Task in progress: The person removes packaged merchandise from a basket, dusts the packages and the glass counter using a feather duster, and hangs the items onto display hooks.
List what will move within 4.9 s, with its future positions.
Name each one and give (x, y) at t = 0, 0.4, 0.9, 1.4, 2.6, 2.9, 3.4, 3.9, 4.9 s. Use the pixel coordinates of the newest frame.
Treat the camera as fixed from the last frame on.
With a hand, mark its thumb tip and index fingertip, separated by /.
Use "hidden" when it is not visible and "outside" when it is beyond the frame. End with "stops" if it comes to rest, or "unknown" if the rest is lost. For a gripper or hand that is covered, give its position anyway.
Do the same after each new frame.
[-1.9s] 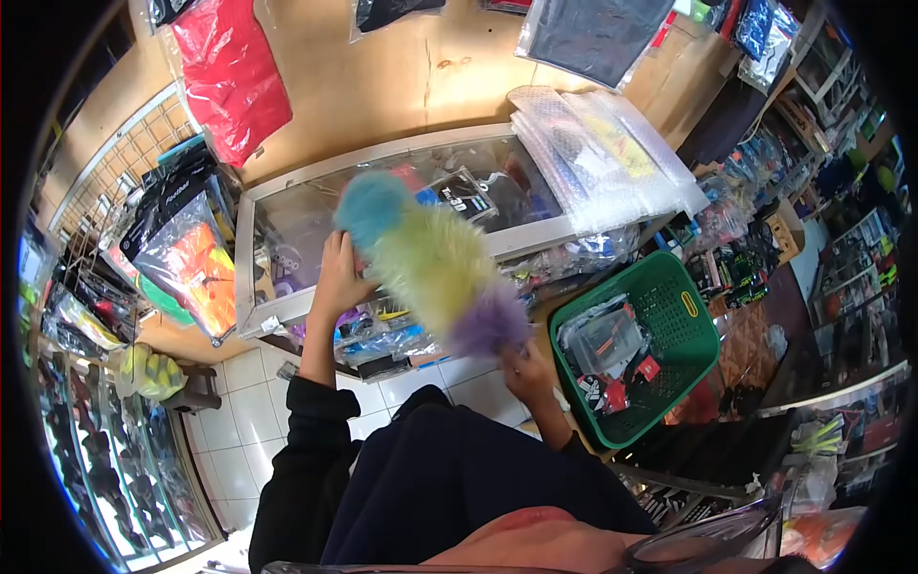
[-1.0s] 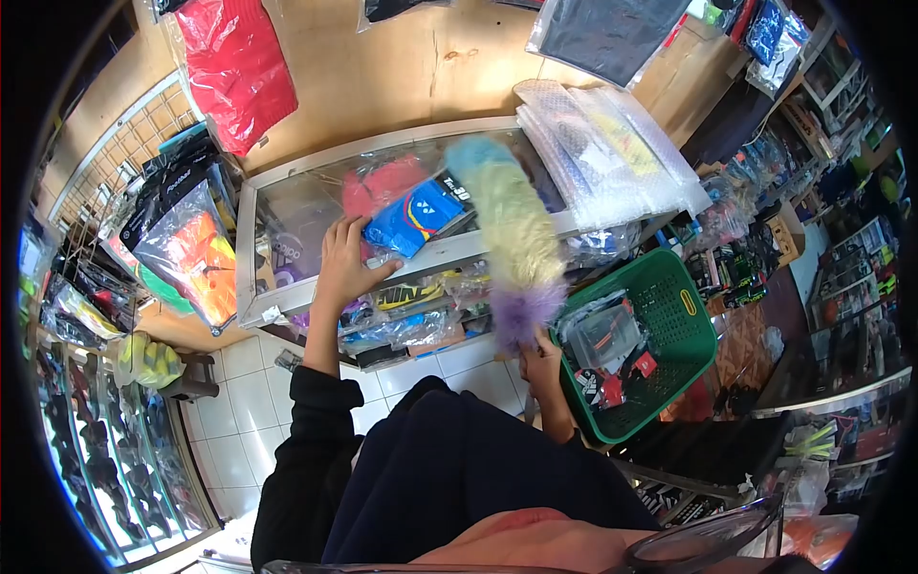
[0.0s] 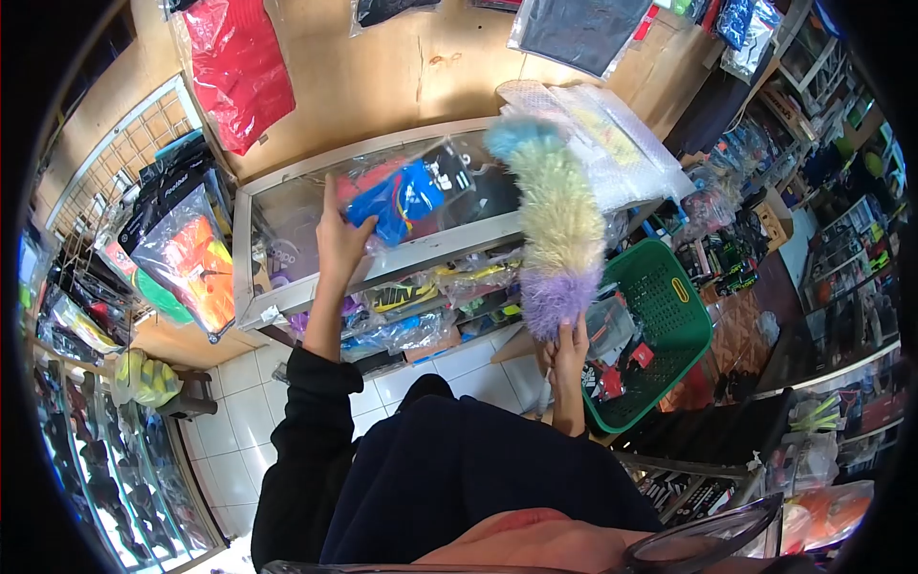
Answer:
multicolored feather duster: (556, 227) (469, 248) (489, 212) (445, 219) (521, 154) stops
pack of blue socks: (406, 195) (383, 212) (403, 204) (375, 212) (566, 87) (758, 7) outside outside hidden
left hand: (375, 220)/(341, 183) (385, 249)/(390, 234) (377, 249)/(380, 236) (392, 250)/(386, 225) (540, 96)/(554, 84) (732, 7)/outside unknown
right hand: (561, 319)/(566, 303) (535, 337)/(535, 329) (516, 313)/(515, 300) (516, 309)/(514, 295) (601, 124)/(632, 78) (742, 32)/(771, 27) unknown

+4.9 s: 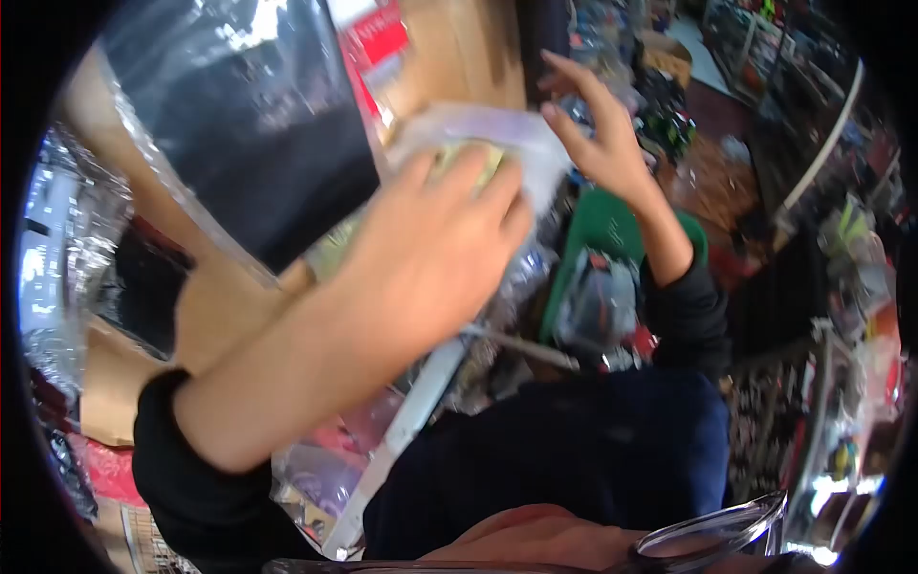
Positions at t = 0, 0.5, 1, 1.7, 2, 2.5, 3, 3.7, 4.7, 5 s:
multicolored feather duster: (341, 247) (341, 247) (341, 247) (341, 247) (341, 247) (341, 247) (341, 247) (369, 376) (353, 511) (370, 422)
pack of black socks with orange stripes: (600, 301) (600, 301) (600, 301) (597, 292) (640, 277) (684, 234) (368, 432) (358, 444) (335, 412) (333, 432)
left hand: (487, 251)/(508, 200) (462, 481)/(478, 454) (576, 348)/(569, 340) (577, 357)/(571, 345) (576, 355)/(577, 340) (547, 409)/(548, 401) (504, 475)/(504, 471) (382, 508)/(404, 491) (334, 501)/(306, 502) (346, 492)/(316, 485)
right hand: (550, 108)/(554, 58) (695, 312)/(702, 293) (648, 290)/(650, 284) (605, 283)/(607, 288) (642, 284)/(646, 288) (708, 251)/(713, 259) (389, 396)/(402, 399) (429, 387)/(425, 361) (487, 450)/(461, 447) (485, 428)/(466, 416)

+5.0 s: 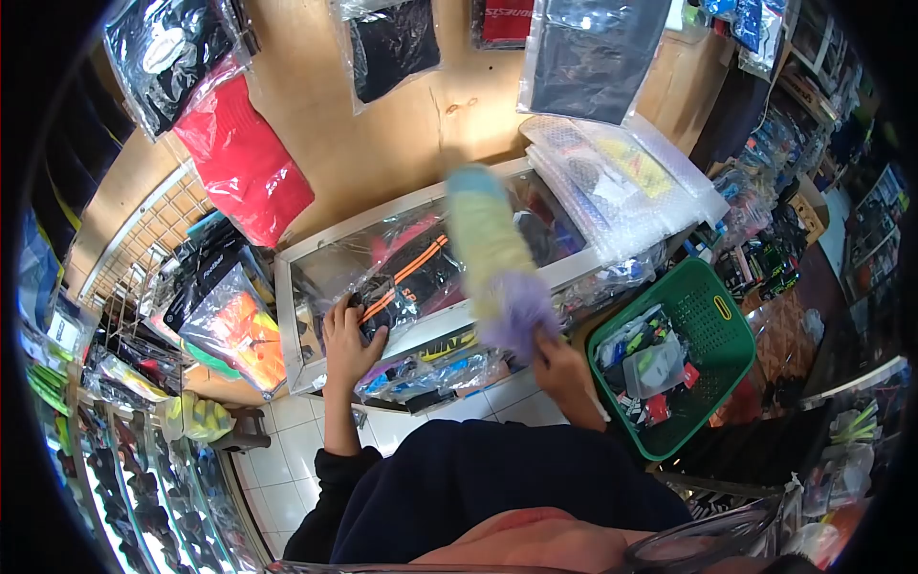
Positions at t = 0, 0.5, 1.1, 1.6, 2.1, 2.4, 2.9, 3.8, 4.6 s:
multicolored feather duster: (496, 261) (432, 333) (612, 253) (458, 317) (473, 294) (455, 299) (468, 318) (452, 304) (494, 267)
pack of black socks with orange stripes: (409, 276) (433, 248) (446, 231) (475, 248) (487, 246) (483, 246) (484, 251) (477, 248) (430, 271)
left hand: (379, 330)/(357, 306) (364, 314)/(342, 292) (387, 263)/(393, 252) (421, 353)/(414, 319) (418, 352)/(407, 309) stops
right hand: (539, 352)/(536, 329) (533, 377)/(525, 358) (611, 346)/(605, 345) (556, 382)/(558, 367) (541, 368)/(544, 355) (536, 374)/(540, 361) (556, 378)/(552, 361) (538, 367)/(538, 349) (564, 353)/(567, 341)

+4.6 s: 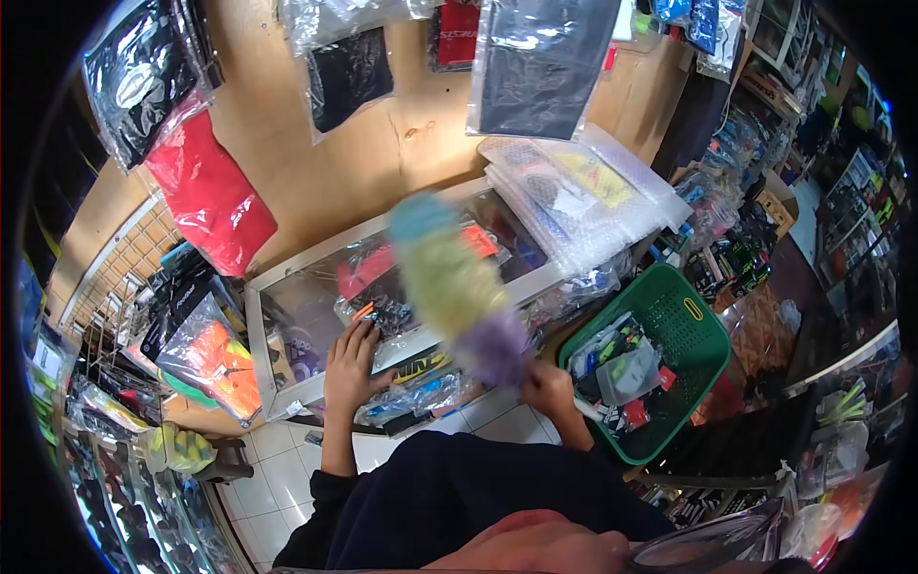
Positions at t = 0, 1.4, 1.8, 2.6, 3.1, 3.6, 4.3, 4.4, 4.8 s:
multicolored feather duster: (456, 287) (492, 222) (487, 219) (475, 212) stops
pack of black socks with orange stripes: (394, 294) (359, 296) (317, 255) outside outside (183, 22) hidden hidden hidden
left hand: (391, 371)/(375, 331) (374, 337)/(370, 277) (347, 336)/(305, 274) unknown
right hand: (531, 367)/(533, 355) (520, 300)/(531, 283) (438, 246)/(445, 195) unknown

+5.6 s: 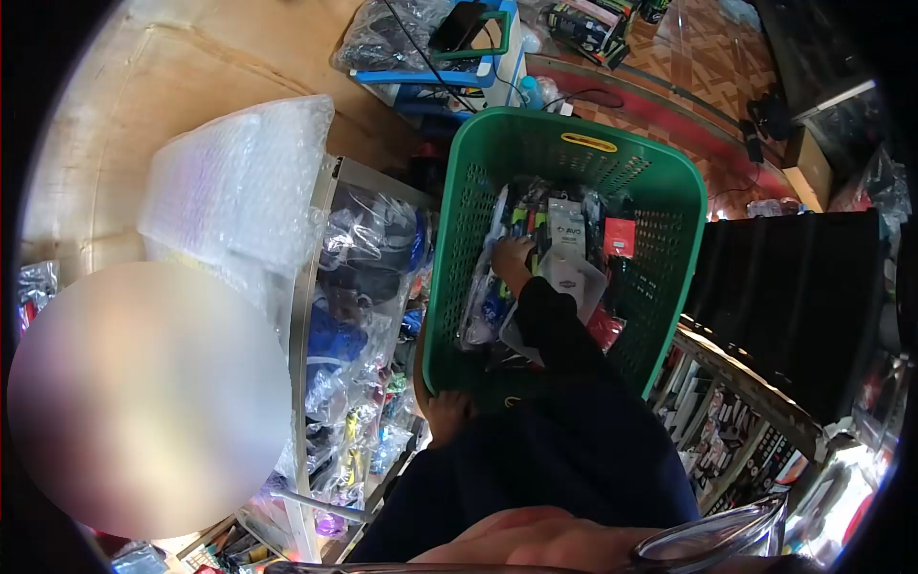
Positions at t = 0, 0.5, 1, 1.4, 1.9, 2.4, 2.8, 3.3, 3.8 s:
multicolored feather duster: (275, 481) (275, 481) (275, 481) (275, 481) (275, 481) (213, 470) (290, 532) (267, 497) (278, 501)
pack of neon green socks: (522, 244) (523, 240) (504, 293) outside (275, 561) (278, 536) (269, 526) (282, 540) (284, 539)
left hand: (473, 404)/(470, 398) (472, 404)/(470, 394) (468, 413)/(465, 404) (375, 555)/(377, 539) outside (303, 565)/(296, 562) stops
right hand: (498, 258)/(507, 243) (508, 259)/(516, 251) (514, 308)/(517, 299) outside (275, 557)/(269, 557) (280, 510)/(255, 505) (351, 560)/(330, 564) (360, 546)/(346, 547) (367, 548)/(359, 547)

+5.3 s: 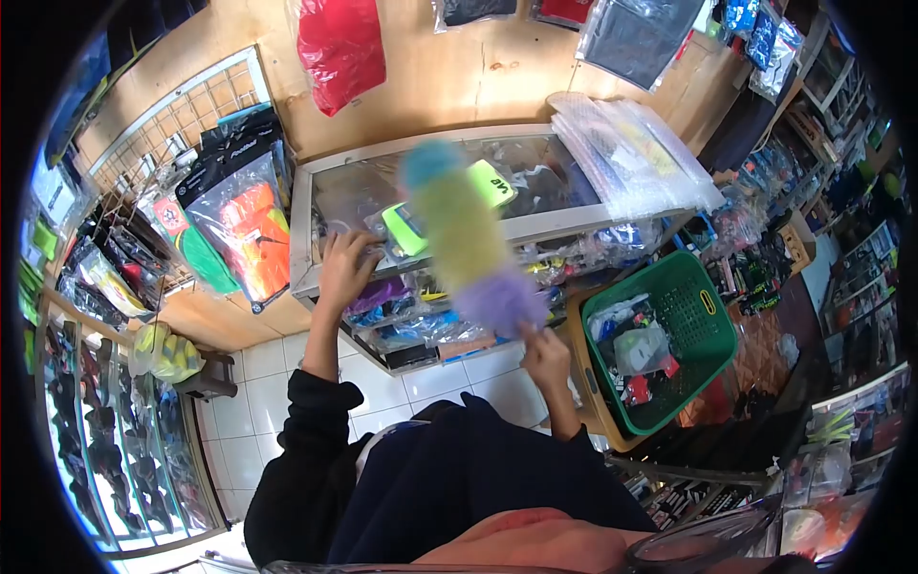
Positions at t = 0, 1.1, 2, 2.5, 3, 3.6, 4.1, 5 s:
multicolored feather duster: (468, 241) (502, 213) (413, 254) (473, 226) (513, 227) (516, 217) (397, 243) (491, 133)
pack of neon green socks: (419, 220) (407, 205) (436, 189) (398, 214) (417, 202) (379, 187) (393, 173) (232, 184)
left hand: (376, 255)/(374, 240) (358, 233)/(352, 234) (358, 241)/(354, 230) (361, 243)/(356, 232) (360, 241)/(356, 231) (334, 231)/(334, 235) (335, 233)/(330, 243) (204, 149)/(206, 153)
right hand: (527, 339)/(516, 322) (522, 312)/(519, 288) (502, 334)/(501, 315) (521, 327)/(522, 310) (524, 330)/(529, 314) (531, 336)/(539, 320) (499, 309)/(492, 289) (477, 179)/(493, 148)

